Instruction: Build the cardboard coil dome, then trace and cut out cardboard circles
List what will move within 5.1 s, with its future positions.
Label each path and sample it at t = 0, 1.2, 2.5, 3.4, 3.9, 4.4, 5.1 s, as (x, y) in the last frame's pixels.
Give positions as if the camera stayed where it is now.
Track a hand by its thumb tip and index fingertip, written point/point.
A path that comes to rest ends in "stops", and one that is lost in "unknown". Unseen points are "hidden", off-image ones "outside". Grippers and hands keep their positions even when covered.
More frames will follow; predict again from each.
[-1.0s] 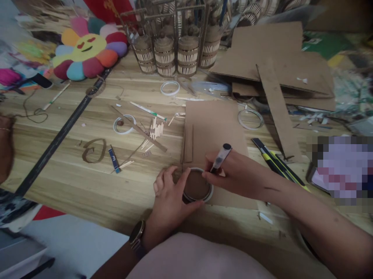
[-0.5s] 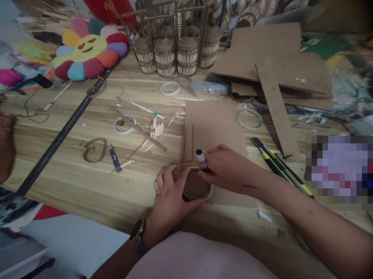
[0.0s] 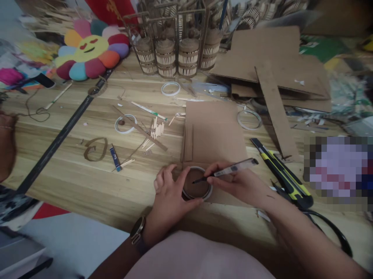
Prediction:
black pen with clear barrel: (227, 170) (239, 198) (224, 177) (223, 195) (228, 184) (222, 183) (224, 199)
right hand: (208, 178)/(207, 179) (217, 187)/(215, 193) (205, 176)/(199, 178) (211, 184)/(209, 191) (207, 184)/(200, 183) (203, 180)/(198, 180) (202, 189)/(196, 186)

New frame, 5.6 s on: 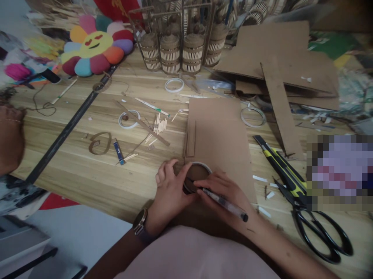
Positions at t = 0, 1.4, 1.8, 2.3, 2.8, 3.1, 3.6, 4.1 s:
white tape ring: (198, 179) (198, 179) (198, 179) (201, 179) (228, 183) stops
black pen with clear barrel: (221, 201) (210, 161) (259, 150) (222, 178) (256, 185) (252, 185) stops
left hand: (196, 190)/(190, 164) (197, 192)/(190, 165) (197, 192)/(190, 165) (202, 192)/(195, 165) (196, 178)/(200, 173) (209, 191)/(212, 170) (216, 200)/(215, 165) (218, 200)/(216, 166)
right hand: (201, 189)/(194, 187) (205, 173)/(214, 183) (229, 145)/(221, 145) (219, 177)/(217, 179) (251, 187)/(249, 185) (247, 185)/(245, 186) (249, 188)/(244, 189) (255, 190)/(247, 191)

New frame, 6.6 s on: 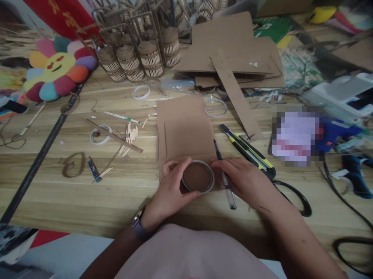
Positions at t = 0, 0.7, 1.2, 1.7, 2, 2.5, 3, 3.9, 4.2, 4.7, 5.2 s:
black pen with clear barrel: (224, 175) (264, 164) (259, 162) (258, 162) (258, 162) (238, 160) (230, 164) (234, 165) (232, 163) (219, 166) (226, 165)
left hand: (196, 191)/(191, 160) (200, 192)/(194, 159) (200, 197)/(195, 160) (199, 194)/(194, 160) (202, 197)/(194, 159) (185, 184)/(175, 160) (193, 189)/(187, 164) (199, 190)/(193, 163) stops
right hand: (228, 171)/(212, 170) (233, 158)/(224, 155) (225, 157)/(225, 156) (225, 159)/(223, 158) (224, 159)/(222, 158) (223, 160)/(221, 160) (216, 164)/(215, 165) (212, 168)/(210, 172) (212, 167)/(210, 171) (201, 171)/(199, 171) (207, 165)/(205, 165)

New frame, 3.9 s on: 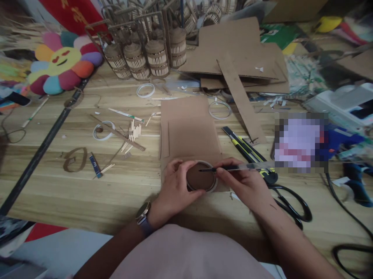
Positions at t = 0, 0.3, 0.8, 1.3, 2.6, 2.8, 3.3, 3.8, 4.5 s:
black pen with clear barrel: (238, 167) (236, 165) (222, 168) (230, 167) (225, 186) (225, 189) (224, 181) (223, 170) (220, 144)
right hand: (215, 169)/(213, 173) (215, 168)/(212, 172) (205, 171)/(203, 172) (210, 166)/(209, 166) (203, 178)/(200, 179) (203, 183)/(199, 184) (204, 179)/(200, 180) (206, 178)/(206, 182) (208, 160)/(210, 163)

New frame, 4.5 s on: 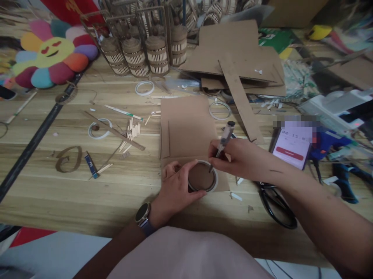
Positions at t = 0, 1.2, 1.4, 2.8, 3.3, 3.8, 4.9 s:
black pen with clear barrel: (222, 144) (234, 152) (227, 166) (219, 161) (202, 155) (229, 164) (232, 186)
right hand: (210, 160)/(212, 163) (212, 164)/(211, 165) (209, 172)/(207, 171) (209, 171)/(211, 176) (202, 161)/(206, 166) (210, 172)/(209, 171) (211, 178)/(206, 178)

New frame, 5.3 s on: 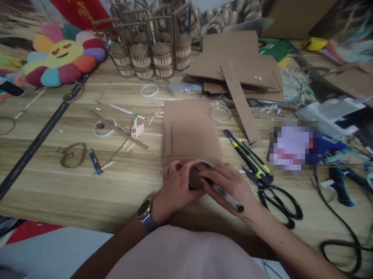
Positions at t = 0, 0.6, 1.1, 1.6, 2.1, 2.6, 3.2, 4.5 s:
white tape ring: (202, 176) (202, 176) (202, 176) (203, 176) (203, 176) (188, 157) (148, 138) (150, 87)
black pen with clear barrel: (221, 192) (226, 178) (223, 172) (204, 155) (253, 152) (252, 167) (238, 170) (236, 172)
left hand: (205, 190)/(196, 162) (204, 191)/(197, 162) (205, 193)/(197, 162) (204, 192)/(196, 162) (205, 195)/(199, 180) (183, 171)/(179, 173) (150, 146)/(149, 149) (155, 90)/(151, 83)
right hand: (204, 179)/(200, 179) (208, 175)/(203, 176) (207, 175)/(207, 181) (205, 167)/(211, 174) (222, 148)/(216, 148) (236, 156)/(228, 153) (233, 161)/(222, 152) (234, 158)/(222, 150)

